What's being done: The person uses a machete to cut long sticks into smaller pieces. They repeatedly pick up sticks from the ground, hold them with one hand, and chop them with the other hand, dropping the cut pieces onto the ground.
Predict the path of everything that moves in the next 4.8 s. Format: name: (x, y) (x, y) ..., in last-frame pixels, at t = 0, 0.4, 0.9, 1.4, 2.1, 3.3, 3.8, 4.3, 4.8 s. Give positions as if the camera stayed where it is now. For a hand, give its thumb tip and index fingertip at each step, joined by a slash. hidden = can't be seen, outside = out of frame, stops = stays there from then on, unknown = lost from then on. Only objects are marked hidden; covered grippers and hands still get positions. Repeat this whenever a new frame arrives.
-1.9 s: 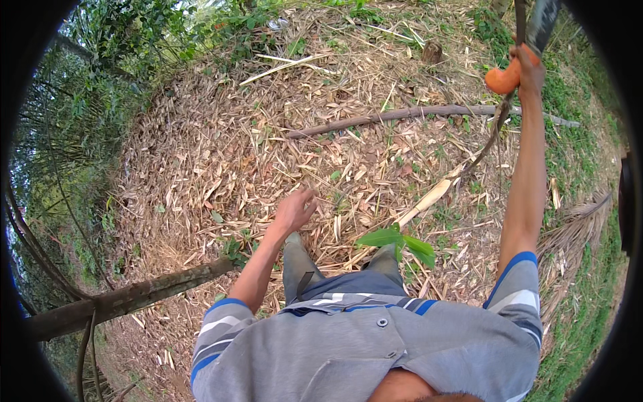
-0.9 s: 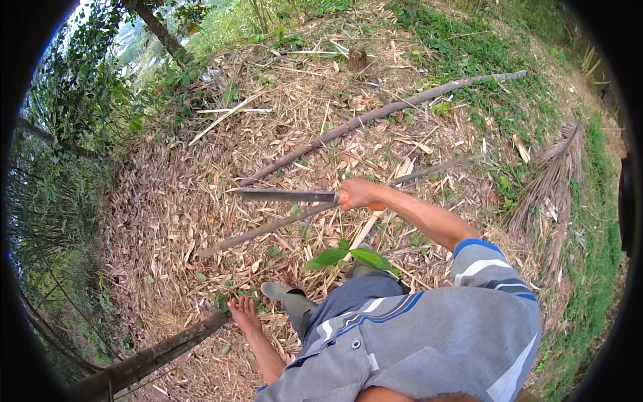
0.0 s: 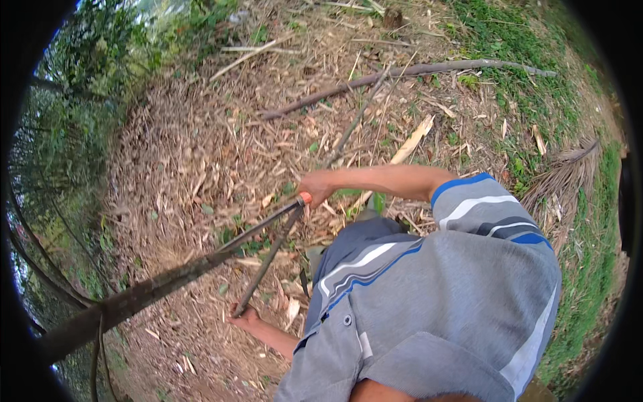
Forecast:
machete with orange handle: (273, 218) (263, 237) (264, 256) (220, 320) (249, 273) outside (218, 382) outside outside
long thin branch: (306, 196) (258, 317) outside outside outside hidden hidden hidden outside
left hand: (225, 316)/(230, 309) outside/(213, 397) unknown
right hand: (315, 207)/(311, 198) (302, 218)/(285, 214) (286, 245)/(285, 238) (229, 307)/(227, 300) (254, 269)/(252, 261) (226, 398)/(225, 400) (208, 376)/(207, 373) outside outside

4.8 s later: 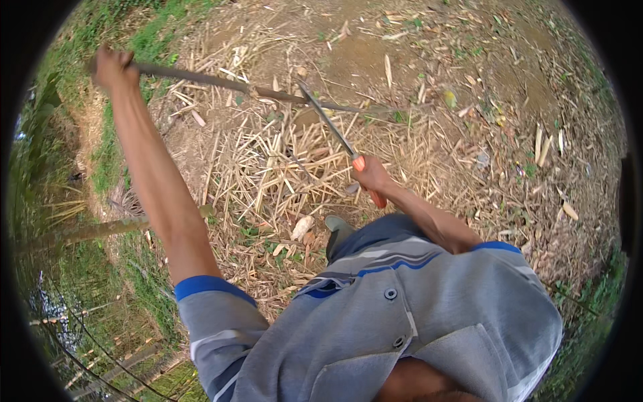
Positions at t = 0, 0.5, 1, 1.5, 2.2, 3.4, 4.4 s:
machete with orange handle: (342, 140) (368, 122) (408, 24) (409, 80) hidden (358, 153) hidden
long thin branch: (236, 86) (209, 123) (241, 70) (265, 22) (267, 15) hidden (301, 208)
left hand: (105, 47)/(105, 55) (101, 139)/(112, 145) (93, 142)/(110, 140) (73, 106)/(87, 114) (74, 98)/(92, 112) unknown
right hand: (353, 171)/(358, 166) (377, 159)/(379, 153) (411, 69)/(414, 59) (411, 89)/(418, 88) unknown

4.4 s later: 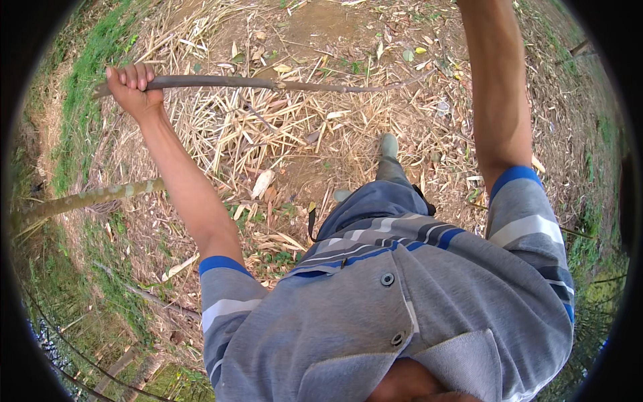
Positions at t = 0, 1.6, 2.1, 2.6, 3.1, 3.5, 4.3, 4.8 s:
machete with orange handle: hidden (363, 69) (384, 27) outside outside outside outside outside
long thin branch: (261, 83) outside outside outside outside (168, 64) hidden hidden
left hand: (110, 67)/(121, 83) outside unknown
right hand: outside (384, 95)/(384, 92) (386, 52)/(386, 49) (344, 9)/(337, 5) outside outside outside outside

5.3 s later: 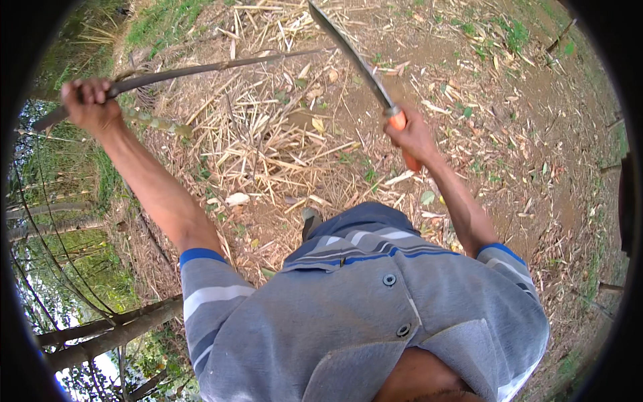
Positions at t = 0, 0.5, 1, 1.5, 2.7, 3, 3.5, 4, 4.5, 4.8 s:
machete with orange handle: (374, 85) (378, 30) (391, 149) outside (390, 75) (382, 84) (370, 97) (360, 105) (376, 143) (391, 154)
cut branch section: (181, 72) (187, 79) (160, 86) (200, 51) (237, 79) (244, 55) (209, 80) (210, 98) (238, 141) (195, 139)
short thin stick: hidden hidden hidden hidden hidden hidden hidden hidden (366, 159) (387, 167)
right hand: (386, 128)/(386, 116) (363, 64)/(367, 50) (393, 165)/(395, 163) (362, 26)/(364, 18) (383, 95)/(388, 93) outside (368, 135)/(369, 130) (380, 140)/(370, 132) (370, 171)/(374, 163) (398, 180)/(402, 172)

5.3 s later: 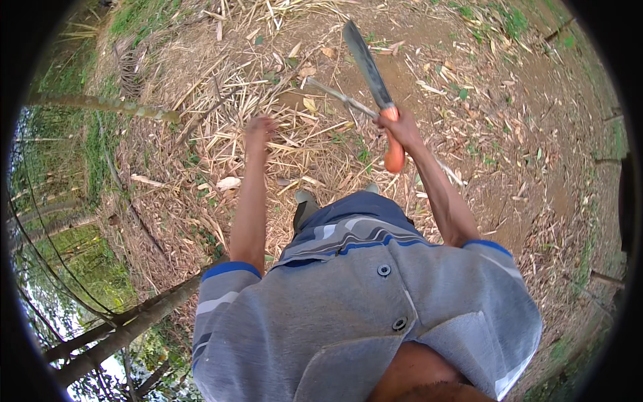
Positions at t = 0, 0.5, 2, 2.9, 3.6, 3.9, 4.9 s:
machete with orange handle: (380, 92) (310, 81) (435, 139) (455, 114) (519, 61) (513, 57) (554, 73)
short thin stick: (374, 116) (344, 112) hidden hidden hidden hidden hidden
left hand: (253, 118)/(256, 120) (258, 110)/(263, 108) (314, 65)/(316, 69) (381, 25)/(379, 28) (452, 5)/(450, 8) outside (499, 26)/(493, 22)
right hand: (375, 121)/(381, 115) (337, 124)/(341, 102) (424, 145)/(426, 152) (452, 121)/(450, 126) (515, 58)/(515, 63) (509, 53)/(508, 59) (556, 67)/(558, 70)

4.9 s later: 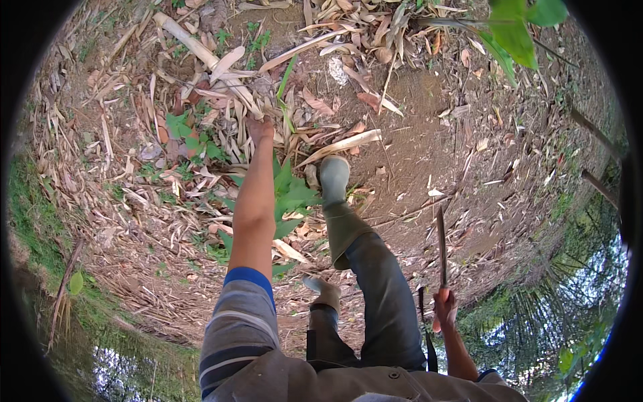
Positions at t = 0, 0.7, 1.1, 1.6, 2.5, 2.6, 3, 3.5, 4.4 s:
machete with orange handle: (443, 266) (441, 237) (281, 391) outside (181, 369) (183, 374) (178, 398) (199, 392) (175, 377)
pale split bamboo piece: (211, 61) (173, 212) (196, 375) (241, 391) (202, 366) (201, 368) (164, 371) (203, 380) (195, 391)
left hand: (264, 115)/(246, 115) (207, 274)/(223, 265) (256, 400)/(262, 397) outside outside outside/(244, 400) (229, 392)/(225, 387) outside (194, 399)/(195, 397)
right hand: (435, 294)/(441, 296) (440, 277)/(451, 269) (307, 392)/(308, 384) outside (189, 373)/(187, 365) (190, 377)/(188, 369) (189, 397)/(185, 392) (209, 392)/(203, 388) (180, 378)/(175, 373)

